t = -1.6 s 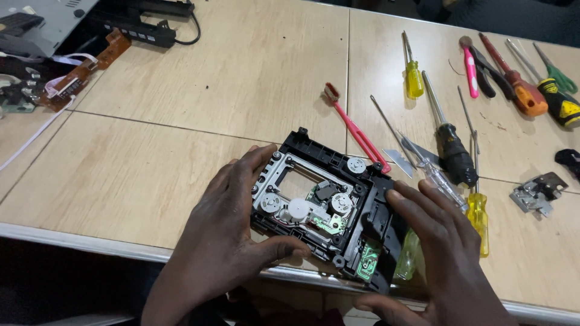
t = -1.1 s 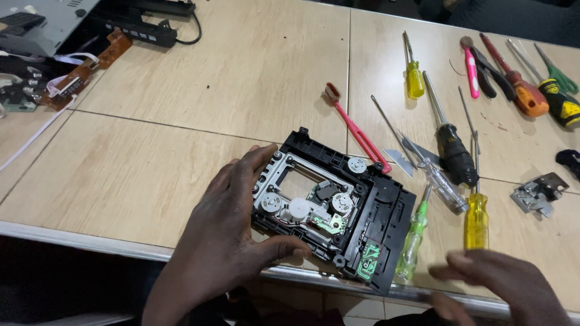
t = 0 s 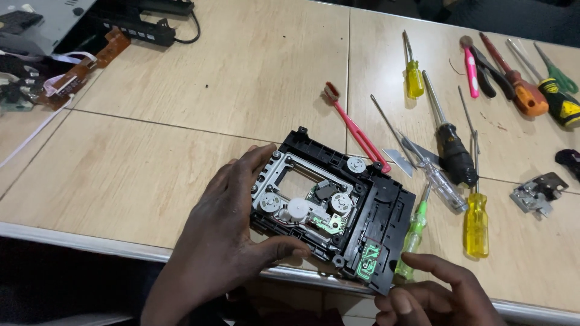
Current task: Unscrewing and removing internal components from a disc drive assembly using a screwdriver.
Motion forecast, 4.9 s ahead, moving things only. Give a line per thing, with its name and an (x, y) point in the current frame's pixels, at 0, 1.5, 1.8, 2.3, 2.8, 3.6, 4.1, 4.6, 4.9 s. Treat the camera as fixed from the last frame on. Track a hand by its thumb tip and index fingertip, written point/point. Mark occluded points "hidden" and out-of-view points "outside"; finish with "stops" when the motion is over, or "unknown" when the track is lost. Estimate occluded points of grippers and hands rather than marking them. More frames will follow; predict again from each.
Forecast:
left hand: (310, 247)/(271, 147) (310, 247)/(268, 146) (310, 245)/(268, 146) (307, 249)/(266, 146) (304, 248)/(258, 144) (237, 286)/(219, 230) (276, 236)/(312, 217) (290, 233)/(270, 261) (288, 233)/(271, 260)
right hand: (394, 301)/(404, 261) (408, 270)/(402, 238) (410, 266)/(402, 239) (409, 253)/(404, 231) (410, 240)/(404, 218) (383, 258)/(382, 233) (374, 265)/(378, 237) (393, 262)/(382, 242) (365, 276)/(378, 239)

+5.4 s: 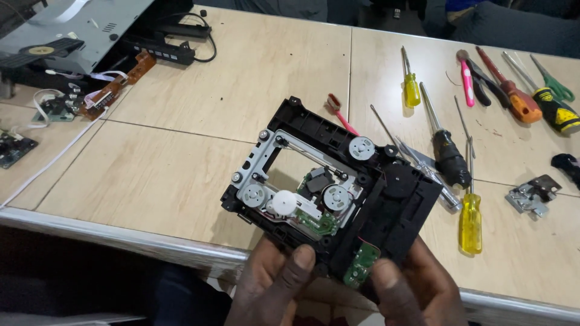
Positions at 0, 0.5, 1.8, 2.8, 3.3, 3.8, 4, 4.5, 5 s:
black disc drive assembly: (328, 192) (329, 201) (369, 156) (351, 158) (335, 164) (296, 170) (286, 178) (288, 190) (297, 192)
left hand: (310, 249)/(310, 202) (309, 254)/(310, 204) (292, 237)/(310, 250) (251, 224)/(245, 175) (287, 224)/(283, 180) (270, 226)/(293, 172) (239, 221)/(279, 182) (219, 219)/(300, 192) (265, 225)/(281, 191)
right hand: (378, 260)/(376, 216) (395, 243)/(385, 208) (427, 184)/(412, 155) (389, 154)/(386, 150) (371, 180)/(365, 134) (336, 226)/(334, 186) (326, 234)/(299, 201) (314, 242)/(282, 221) (323, 248)/(288, 229)

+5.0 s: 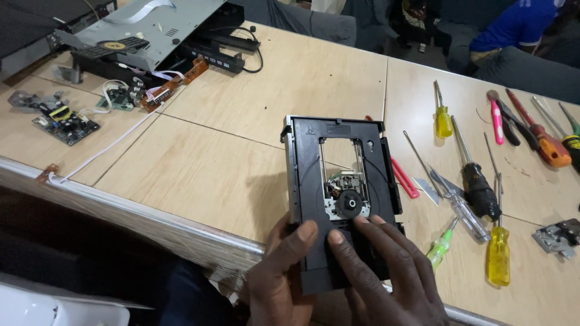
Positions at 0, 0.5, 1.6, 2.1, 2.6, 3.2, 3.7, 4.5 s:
black disc drive assembly: (341, 199) (342, 201) (335, 196) (316, 183) (312, 175) (318, 163) (307, 119) (301, 105)
left hand: (308, 226)/(320, 198) (303, 226)/(312, 201) (294, 221)/(302, 186) (268, 201)/(281, 187) (265, 191)/(281, 171) (277, 173)/(281, 176) (262, 103)/(269, 107) (264, 79)/(273, 106)
right hand: (362, 255)/(334, 232) (334, 279)/(352, 222) (407, 259)/(420, 231) (542, 249)/(560, 234) (484, 221)/(490, 208) (357, 171)/(352, 164) (339, 127)/(336, 133) (332, 112)/(334, 116)

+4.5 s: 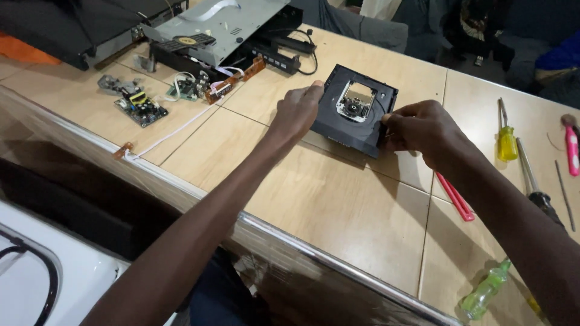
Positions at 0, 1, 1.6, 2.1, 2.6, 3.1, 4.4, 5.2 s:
black disc drive assembly: (353, 110) (352, 114) (353, 112) (348, 112) (349, 113) (340, 110) (330, 102) (332, 101)
left hand: (322, 81)/(325, 107) (321, 85)/(321, 115) (318, 84)/(317, 113) (303, 80)/(306, 99) (322, 90)/(320, 97) (311, 84)/(319, 81) (307, 70)/(309, 82) (302, 66)/(288, 83)
right hand: (385, 119)/(385, 124) (387, 120)/(385, 122) (386, 127)/(377, 136) (410, 151)/(408, 143) (382, 121)/(382, 121) (371, 122)/(372, 116) (436, 137)/(431, 129) (396, 167)/(386, 164)

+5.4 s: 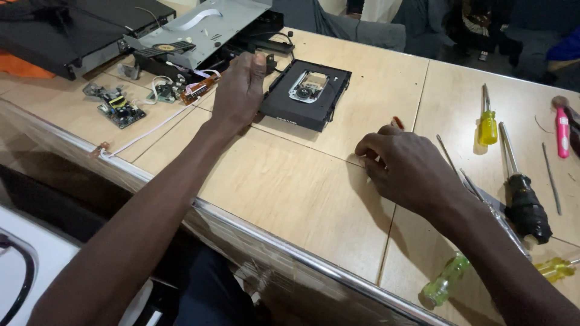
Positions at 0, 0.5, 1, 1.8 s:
left hand: (261, 58)/(254, 78) (211, 20)/(212, 19) (189, 84)/(184, 76) (188, 80)/(183, 81)

